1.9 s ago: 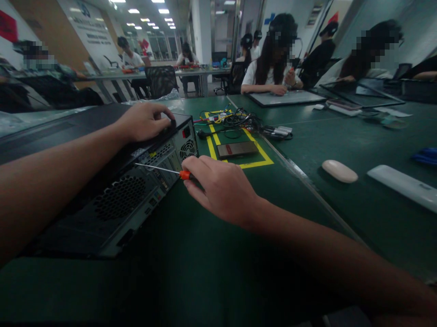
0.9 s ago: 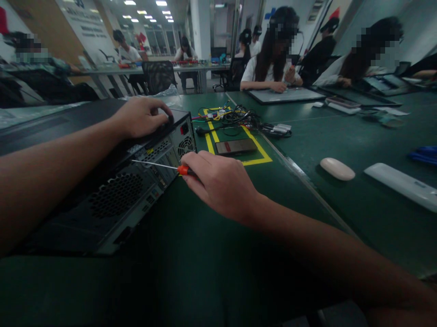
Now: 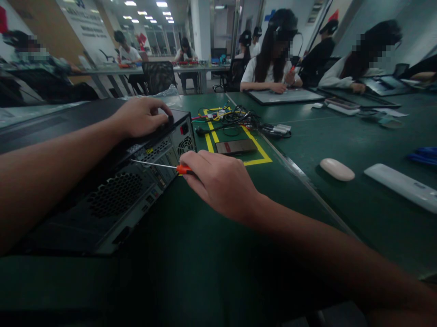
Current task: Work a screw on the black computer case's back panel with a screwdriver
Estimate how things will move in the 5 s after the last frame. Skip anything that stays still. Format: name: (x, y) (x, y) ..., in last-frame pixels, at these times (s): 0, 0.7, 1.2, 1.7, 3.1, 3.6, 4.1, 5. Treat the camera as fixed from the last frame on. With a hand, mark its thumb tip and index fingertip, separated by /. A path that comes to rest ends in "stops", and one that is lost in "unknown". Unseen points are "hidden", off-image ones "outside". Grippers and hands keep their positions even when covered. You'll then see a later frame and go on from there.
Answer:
right hand: (187, 170)/(180, 165) (184, 172)/(183, 166) (183, 173)/(185, 169) (187, 174)/(180, 167) (183, 174)/(185, 168) (186, 173)/(180, 169) (187, 170)/(182, 168) (178, 177)/(183, 171)

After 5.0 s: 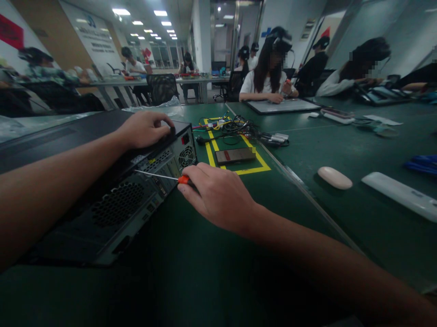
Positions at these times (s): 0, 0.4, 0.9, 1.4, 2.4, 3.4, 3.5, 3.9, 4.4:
right hand: (178, 187)/(183, 181) (186, 181)/(182, 179) (186, 181)/(183, 179) (184, 184)/(184, 178) (186, 180)/(183, 178) (177, 186)/(183, 179) (180, 187)/(180, 177) (187, 182)/(183, 178) (186, 181)/(182, 176)

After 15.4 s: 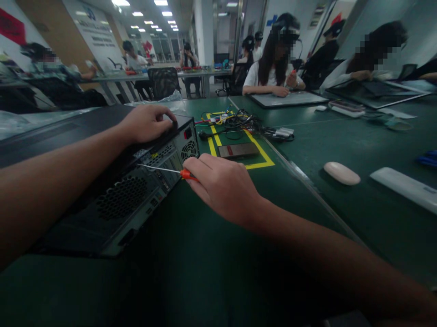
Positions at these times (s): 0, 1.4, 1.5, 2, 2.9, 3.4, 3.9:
right hand: (190, 173)/(182, 168) (191, 177)/(183, 173) (192, 175)/(185, 176) (187, 174)/(183, 173) (189, 173)/(180, 171) (188, 180)/(184, 179) (190, 173)/(188, 174)

